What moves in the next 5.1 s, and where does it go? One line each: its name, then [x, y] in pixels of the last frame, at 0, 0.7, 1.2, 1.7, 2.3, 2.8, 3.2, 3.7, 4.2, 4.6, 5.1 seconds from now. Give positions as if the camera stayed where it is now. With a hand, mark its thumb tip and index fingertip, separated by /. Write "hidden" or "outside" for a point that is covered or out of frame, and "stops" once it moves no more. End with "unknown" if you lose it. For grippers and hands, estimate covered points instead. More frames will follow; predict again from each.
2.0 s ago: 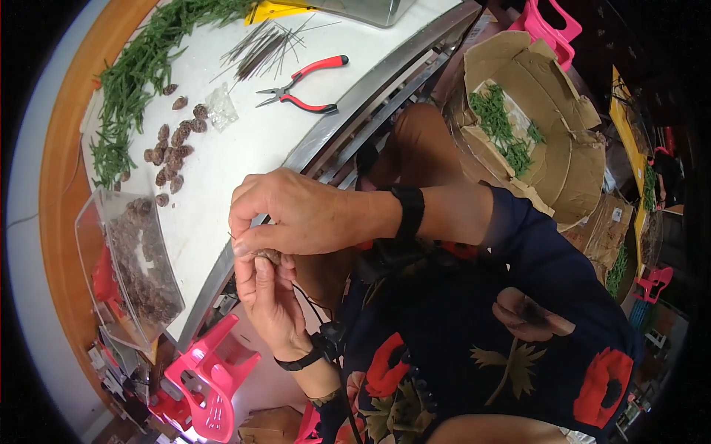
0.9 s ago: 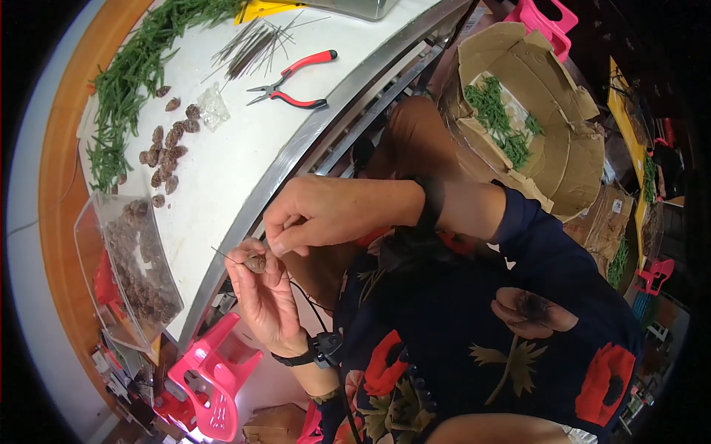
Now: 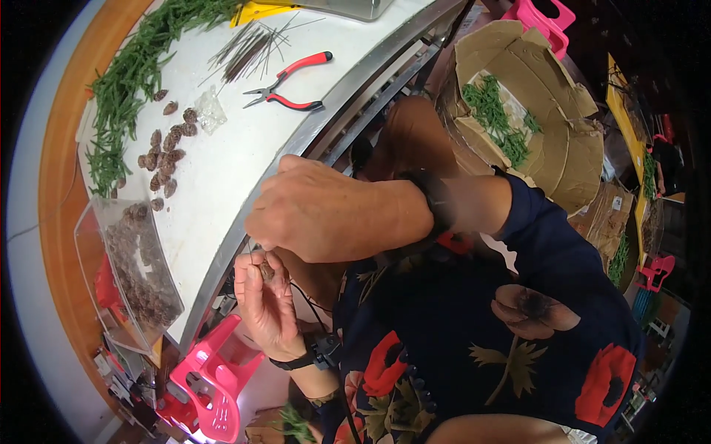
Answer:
small brown pine cone with wire: [265, 271] [274, 258] [301, 237] [301, 228] [286, 229] [282, 241] [262, 244] [263, 248] [276, 232] [268, 231] [265, 219]
left hand: [247, 273]/[253, 261] [260, 258]/[260, 226] [276, 238]/[281, 216] [286, 223]/[288, 215] [273, 221]/[288, 221] [266, 236]/[281, 233] [253, 235]/[266, 233] [251, 240]/[265, 228] [267, 232]/[279, 221] [278, 224]/[274, 216] [267, 221]/[270, 209]
right hand: [275, 242]/[285, 230] [266, 247]/[263, 244] [284, 227]/[277, 226] [292, 212]/[273, 201] [290, 204]/[267, 199] [282, 227]/[270, 223] [271, 224]/[260, 222] [274, 225]/[266, 218] [284, 217]/[279, 214] [284, 217]/[288, 208] [285, 203]/[262, 197]

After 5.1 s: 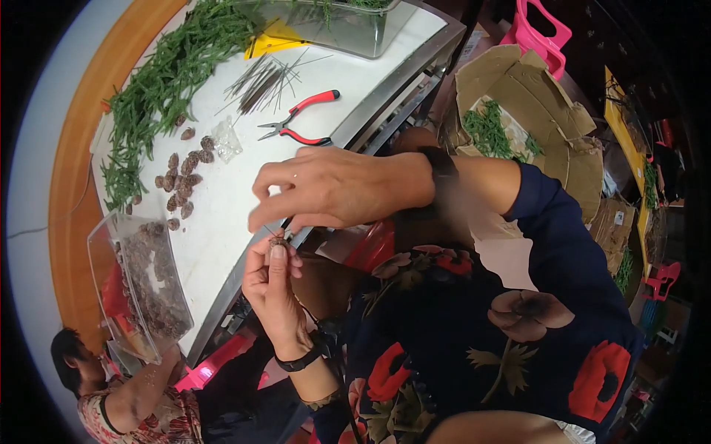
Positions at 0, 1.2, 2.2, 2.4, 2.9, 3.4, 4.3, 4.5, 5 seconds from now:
small brown pine cone with wire: [277, 244] [275, 245] [253, 258] [245, 253] [235, 247] [239, 239] [265, 242] [278, 232] [322, 202]
red and black needle-nose pliers: [295, 122] [295, 122] [280, 109] [279, 111] [283, 104] stops
left hand: [279, 246]/[281, 236] [273, 244]/[276, 237] [236, 254]/[241, 250] [229, 247]/[235, 243] [232, 230]/[238, 230] [236, 223]/[240, 225] [251, 232]/[255, 228] [266, 222]/[260, 219] [277, 200]/[267, 193]
right hand: [296, 231]/[275, 225] [282, 225]/[291, 218] [302, 134]/[299, 120] [285, 129]/[283, 116] [217, 95]/[228, 90] [192, 103]/[203, 96] [263, 185]/[263, 174] [277, 220]/[274, 218] [317, 187]/[311, 194]

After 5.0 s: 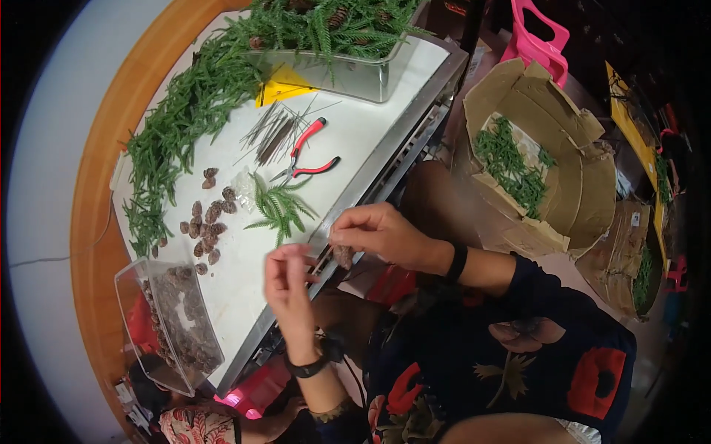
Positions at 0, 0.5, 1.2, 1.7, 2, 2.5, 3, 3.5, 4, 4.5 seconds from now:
small brown pine cone with wire: [342, 255] [387, 239] [343, 279] hidden hidden hidden hidden hidden [300, 305] [310, 314]
green artificial pine sprig: [278, 204] [267, 210] [265, 279] [272, 299] [271, 295] [277, 296] [282, 293] [288, 291] [287, 294] [290, 299]
left hand: [300, 254]/[290, 247] [260, 231]/[257, 219] [255, 298]/[256, 295] [266, 312]/[259, 308] [268, 312]/[257, 306] [280, 309]/[273, 303] [275, 302]/[278, 301] [285, 299]/[291, 300] [280, 305]/[287, 312] [288, 307]/[293, 306]
right hand: [336, 242]/[332, 248] [387, 228]/[384, 239] [336, 268]/[332, 269] [289, 293]/[290, 286] [292, 291]/[295, 289] [293, 292]/[298, 290] [299, 303]/[304, 298] [305, 295]/[306, 291] [313, 305]/[300, 294] [318, 310]/[301, 301]

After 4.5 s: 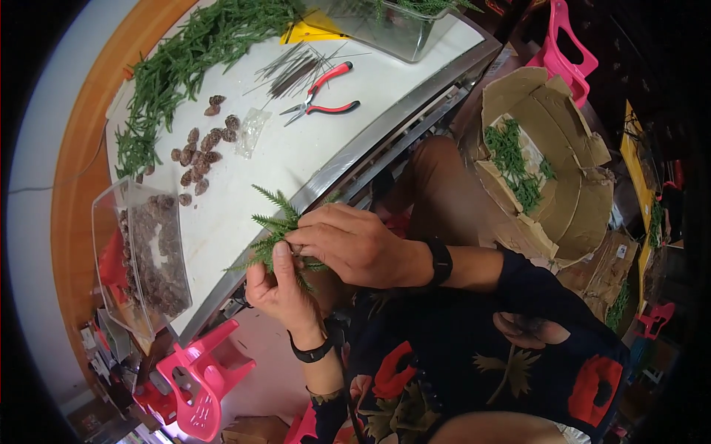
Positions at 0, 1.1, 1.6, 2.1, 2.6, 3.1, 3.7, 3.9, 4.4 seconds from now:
small brown pine cone with wire: [300, 255] [317, 242] [301, 258] [299, 269] [302, 261] [299, 280] [307, 301] [305, 305] [303, 306]
red and black needle-nose pliers: [319, 99] [319, 99] [319, 99] [322, 101] [288, 177] [310, 211] [330, 211] [323, 214] [318, 215]
green artificial pine sprig: [281, 233] [298, 234] [305, 242] [304, 254] [302, 244] [307, 261] [328, 291] [325, 298] [322, 298]
left hand: [276, 244]/[281, 245] [297, 238]/[294, 228] [276, 241]/[284, 251] [276, 248]/[279, 247] [280, 243]/[280, 237] [283, 256]/[281, 245] [297, 272]/[297, 263] [297, 279]/[294, 278] [293, 279]/[289, 282]
right hand: [310, 251]/[295, 236] [305, 220]/[298, 211] [321, 152]/[308, 115] [343, 111]/[325, 88] [292, 222]/[300, 203] [323, 232]/[323, 211] [340, 207]/[322, 198] [337, 202]/[315, 200] [337, 199]/[312, 199]

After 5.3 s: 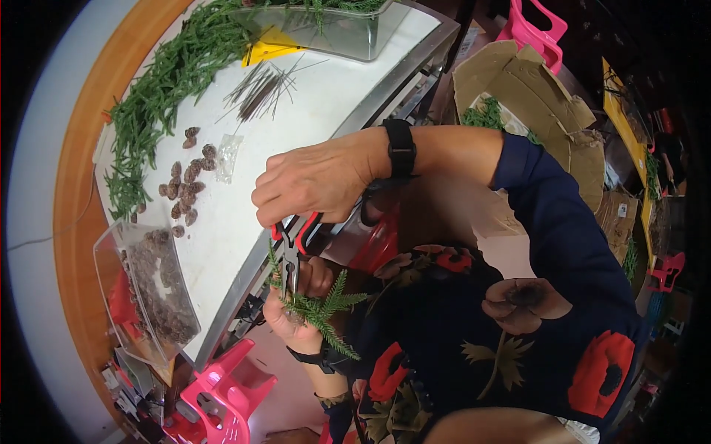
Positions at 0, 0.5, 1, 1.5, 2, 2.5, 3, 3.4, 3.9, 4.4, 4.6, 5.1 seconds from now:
small brown pine cone with wire: [295, 315] [295, 313] [289, 286] [297, 309] [298, 286] [294, 303] [298, 286] [289, 289] [287, 294] [293, 309] [295, 310] [289, 287]
green artificial pine sprig: [317, 309] [309, 299] [279, 273] [316, 300] [285, 269] [311, 292] [292, 269] [279, 273] [287, 279] [312, 301] [311, 302] [283, 273]
left hand: [270, 286]/[287, 292] [276, 286]/[276, 266] [266, 272]/[262, 266] [277, 283]/[284, 272] [275, 270]/[272, 269] [280, 276]/[281, 270] [277, 263]/[273, 254] [263, 266]/[260, 263] [264, 277]/[260, 266] [271, 286]/[281, 262] [273, 288]/[285, 265] [266, 269]/[263, 264]
right hand: [305, 218]/[284, 224] [302, 221]/[295, 213] [325, 248]/[329, 227] [309, 223]/[294, 211] [334, 250]/[330, 226] [313, 221]/[295, 209] [338, 243]/[338, 222] [319, 241]/[324, 212] [320, 247]/[322, 221] [312, 243]/[294, 229] [310, 241]/[296, 227] [307, 240]/[313, 215]

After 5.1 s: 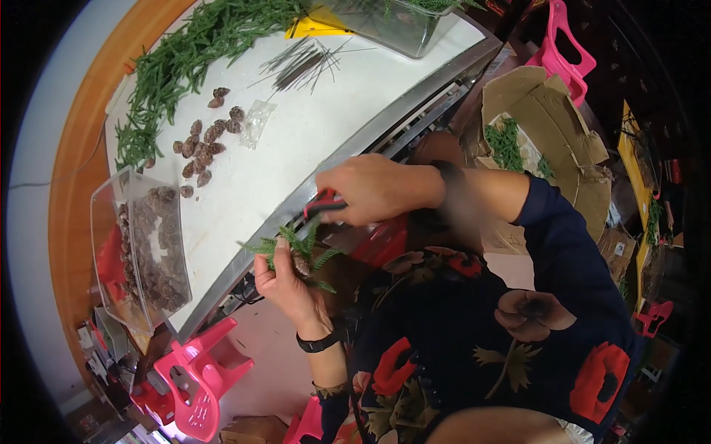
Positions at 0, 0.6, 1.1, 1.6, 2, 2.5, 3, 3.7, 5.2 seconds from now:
small brown pine cone with wire: [301, 265] [299, 262] [308, 257] [305, 262] [316, 251] [313, 247] [318, 249] [322, 254] [320, 257]
red and black needle-nose pliers: [312, 209] [318, 224] [325, 219] [327, 209] [326, 206] [331, 207] [338, 207] [344, 213] [344, 219]
green artificial pine sprig: [297, 250] [290, 245] [297, 239] [316, 250] [324, 242] [308, 233] [317, 234] [324, 240] [330, 250]
left hand: [279, 243]/[277, 237] [272, 245]/[273, 241] [283, 242]/[280, 236] [288, 241]/[285, 225] [300, 232]/[298, 221] [296, 233]/[293, 229] [303, 231]/[300, 225] [309, 233]/[307, 228] [304, 239]/[305, 226]
right hand: [328, 220]/[337, 196] [340, 238]/[351, 212] [344, 231]/[355, 206] [352, 208]/[357, 193] [350, 179]/[345, 171] [361, 216]/[362, 194] [373, 213]/[372, 197] [387, 222]/[388, 206] [373, 234]/[393, 210]

